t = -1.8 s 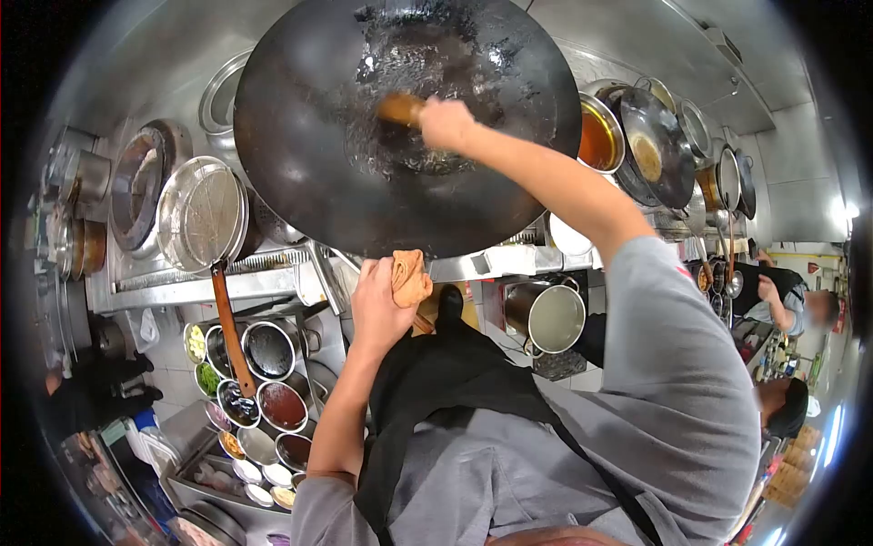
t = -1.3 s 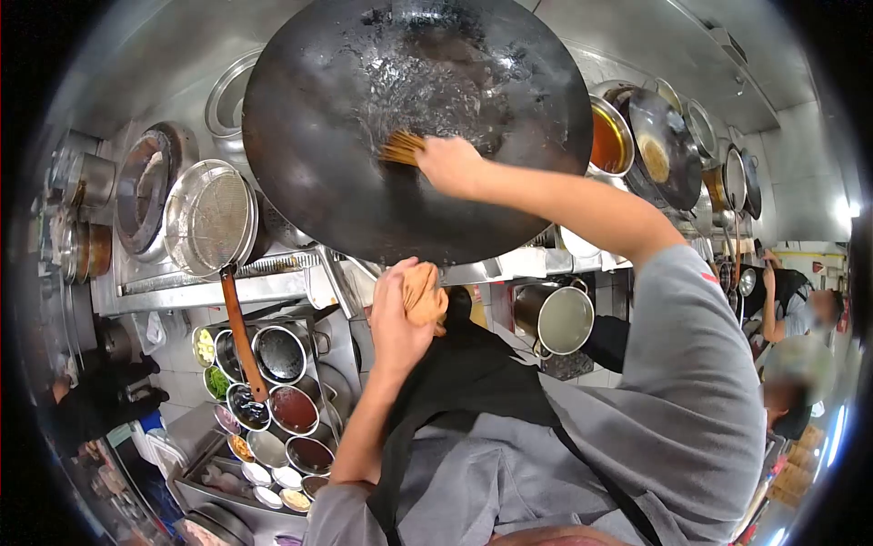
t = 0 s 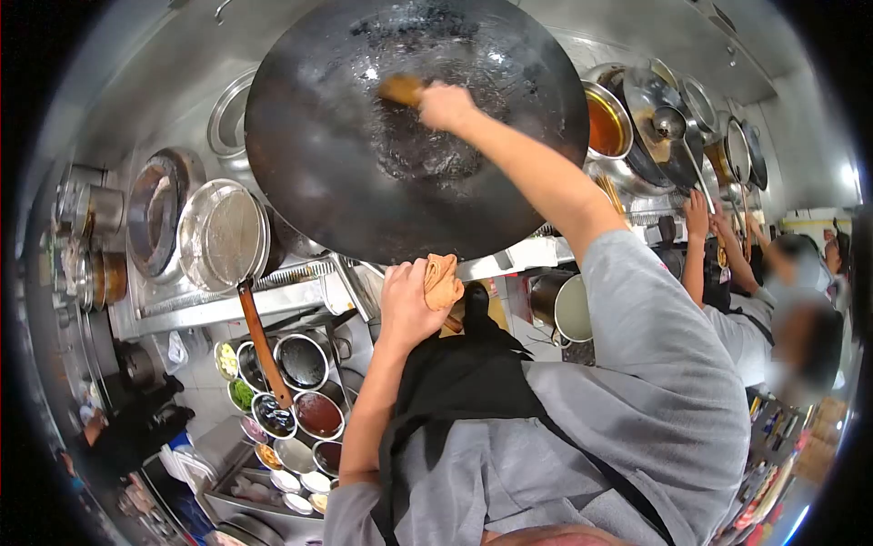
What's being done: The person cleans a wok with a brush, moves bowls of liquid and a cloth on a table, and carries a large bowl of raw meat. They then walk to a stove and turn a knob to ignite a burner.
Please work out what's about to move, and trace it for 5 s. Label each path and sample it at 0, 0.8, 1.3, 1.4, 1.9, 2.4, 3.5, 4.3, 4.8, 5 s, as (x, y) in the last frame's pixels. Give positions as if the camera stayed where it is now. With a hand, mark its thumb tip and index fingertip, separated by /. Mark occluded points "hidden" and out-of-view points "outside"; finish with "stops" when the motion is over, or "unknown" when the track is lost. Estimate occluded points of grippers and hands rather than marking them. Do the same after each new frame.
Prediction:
bamboo wok brush: (406, 91) (362, 163) (389, 41) (324, 82) (425, 56) (432, 174) (393, 183) (509, 98) (479, 129) (453, 148)
orange cloth: (441, 281) (445, 283) (443, 286) (443, 285) (442, 286) (443, 286) (440, 284) (438, 285) (421, 321) (430, 291)
left hand: (454, 290)/(437, 275) (452, 295)/(434, 276) (445, 299)/(431, 281) (446, 299)/(430, 281) (450, 294)/(429, 277) (446, 296)/(428, 275) (449, 297)/(428, 270) (447, 295)/(428, 271) (394, 298)/(415, 288) (398, 266)/(412, 260)
right hand: (434, 109)/(426, 99) (400, 181)/(392, 170) (408, 64)/(409, 53) (361, 101)/(356, 89) (452, 77)/(442, 62) (466, 177)/(443, 164) (434, 195)/(419, 181) (528, 119)/(523, 111) (521, 134)/(504, 115) (481, 163)/(469, 151)

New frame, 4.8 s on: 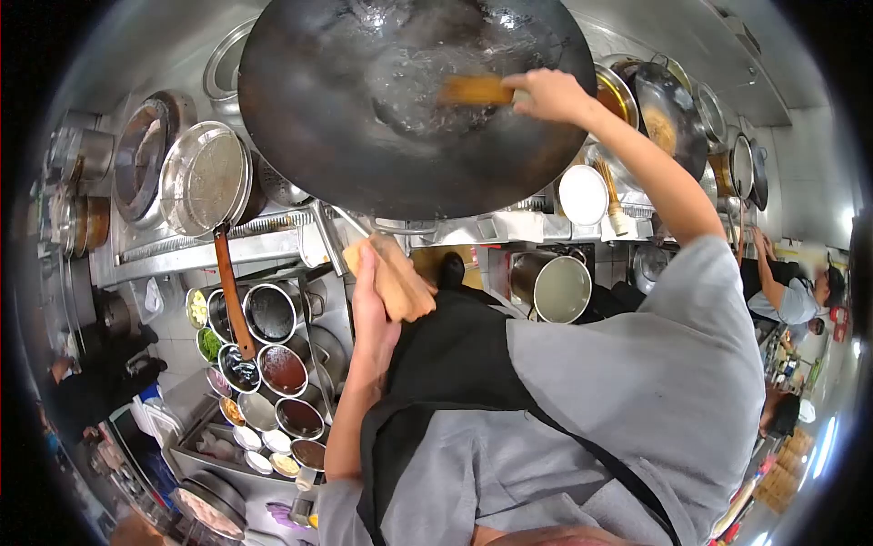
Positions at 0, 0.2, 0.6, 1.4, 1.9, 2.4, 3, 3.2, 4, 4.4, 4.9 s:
bamboo wok brush: (480, 90) (450, 106) (420, 130) (445, 60) (451, 134) (405, 104) (378, 103) (466, 131) (483, 145) (421, 104) (415, 46)
orange cloth: (393, 277) (406, 246) (404, 232) (393, 247) (351, 273) (384, 265) (385, 240) (376, 239) stops
left hand: (367, 250)/(391, 242) (375, 217)/(391, 212) (407, 212)/(393, 216) (392, 265)/(371, 223) (357, 259)/(362, 235) (356, 243)/(379, 222) (357, 227)/(383, 221) (346, 228)/(371, 223) stops
right hand: (523, 100)/(508, 80) (477, 124)/(467, 112) (463, 138)/(442, 117) (457, 78)/(454, 62) (487, 155)/(476, 132) (442, 122)/(434, 108) (414, 123)/(403, 105) (491, 150)/(482, 136) (525, 155)/(517, 138) (451, 127)/(443, 113) (436, 67)/(431, 56)

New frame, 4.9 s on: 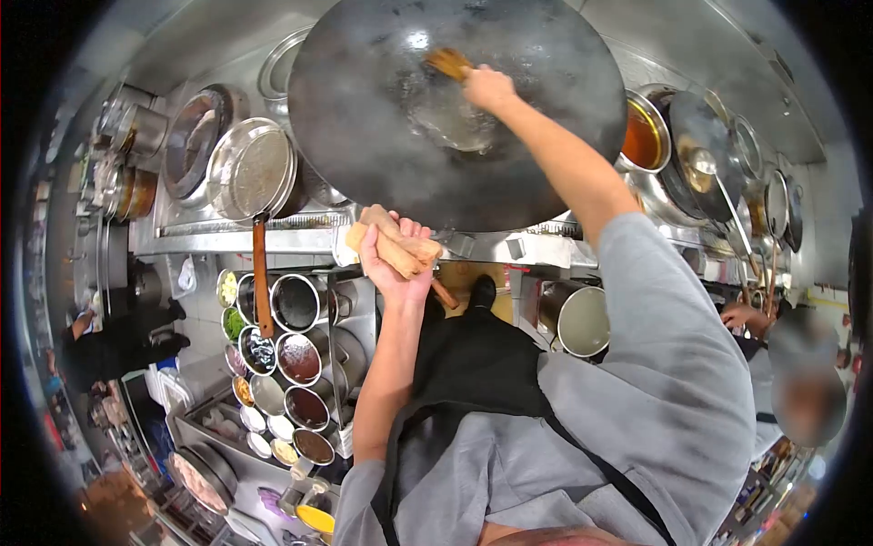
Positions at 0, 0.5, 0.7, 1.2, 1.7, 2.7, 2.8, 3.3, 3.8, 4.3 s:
large black wok: (457, 104) (448, 108) (442, 121) (388, 129) (412, 121) (436, 87) (441, 81) (487, 113) (483, 114) (424, 117)
bamboo wok brush: (453, 66) (562, 172) (581, 172) (520, 186) (516, 189) (510, 185) (510, 184) (507, 183) (503, 180) (567, 178)
orange cloth: (396, 243) (356, 235) (314, 227) (205, 209) (208, 167) (241, 58) (254, 43) outside (348, 10) (206, 115)
left hand: (370, 227)/(394, 219) (343, 218)/(354, 208) (303, 208)/(312, 194) (198, 177)/(213, 167) (206, 126)/(222, 125) (265, 4)/(279, 6) outside outside outside (226, 77)/(231, 86)
right hand: (472, 87)/(468, 76) (584, 233)/(581, 196) (592, 232)/(603, 201) (528, 236)/(541, 208) (526, 239)/(536, 211) (522, 230)/(528, 204) (522, 231)/(528, 203) (524, 231)/(531, 201) (523, 230)/(529, 200) (561, 205)/(570, 197)

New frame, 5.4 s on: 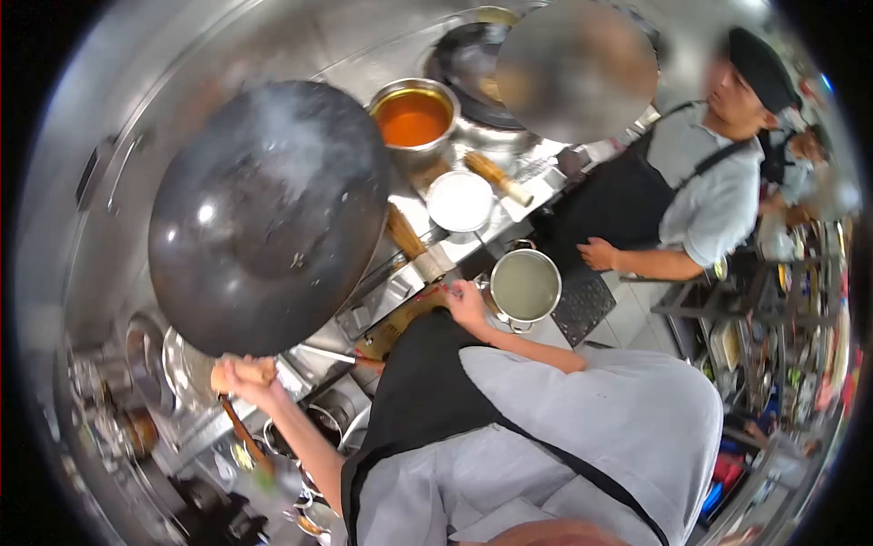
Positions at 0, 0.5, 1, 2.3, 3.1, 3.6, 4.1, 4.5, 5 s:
large black wok: (269, 218) (252, 241) (280, 275) (280, 275) (280, 275) hidden hidden hidden hidden
orange cloth: (244, 373) (271, 386) (336, 435) (292, 387) hidden hidden hidden hidden hidden
left hand: (226, 363)/(226, 360) (255, 378)/(252, 368) (324, 423)/(328, 422) (299, 368)/(291, 356) (660, 370)/(659, 362) (678, 312)/(672, 307) (712, 331)/(707, 328) (724, 332)/(718, 329) (763, 351)/(757, 353)
right hand: (448, 291)/(454, 281) (448, 304)/(440, 294) (446, 304)/(432, 284) (532, 420)/(538, 417) (656, 431)/(656, 418) (720, 438)/(722, 431) (758, 437)/(751, 442) (756, 440)/(751, 444) (750, 401)/(746, 403)

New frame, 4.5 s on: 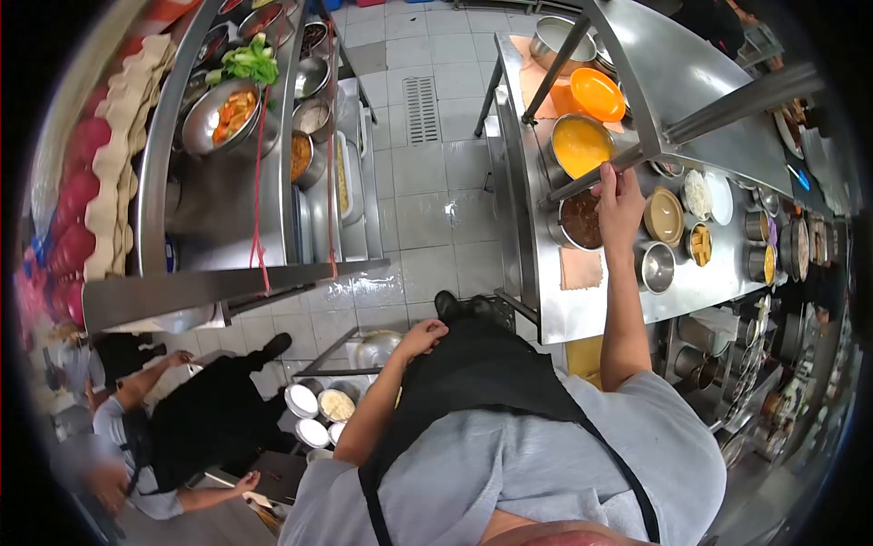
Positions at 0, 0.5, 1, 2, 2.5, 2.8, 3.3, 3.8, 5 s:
left hand: (447, 328)/(445, 329) (386, 254)/(390, 249) (371, 34)/(376, 34) outside outside outside (674, 8)/(673, 9) (711, 49)/(709, 47) (809, 152)/(809, 155)
right hand: (607, 168)/(609, 166) (440, 145)/(443, 141) (395, 19)/(398, 20) (563, 18)/(564, 25) (622, 32)/(623, 36) (612, 37)/(610, 38) (688, 77)/(686, 78) (745, 87)/(744, 90) (793, 165)/(791, 169)

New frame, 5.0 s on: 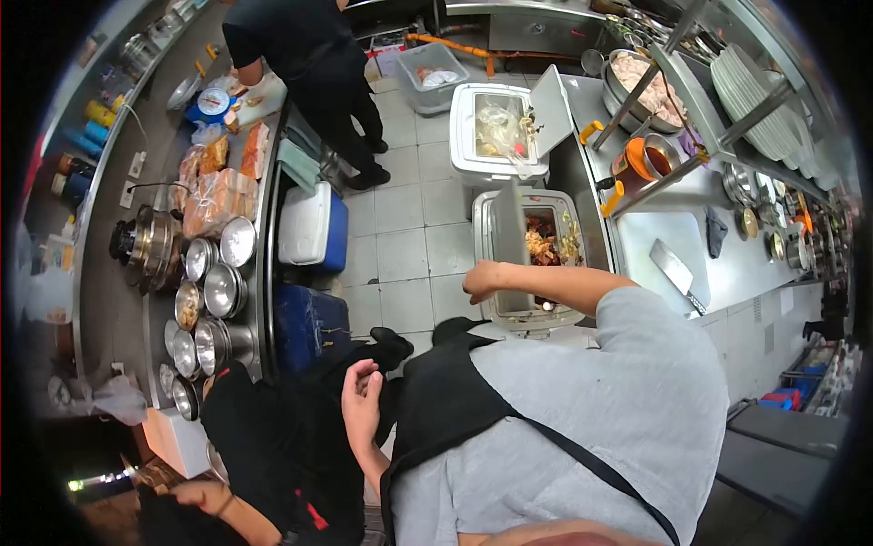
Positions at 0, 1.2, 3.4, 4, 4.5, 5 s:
left hand: (377, 375)/(371, 364) (375, 51)/(379, 54) unknown
right hand: (471, 304)/(474, 293) (413, 68)/(414, 70) unknown

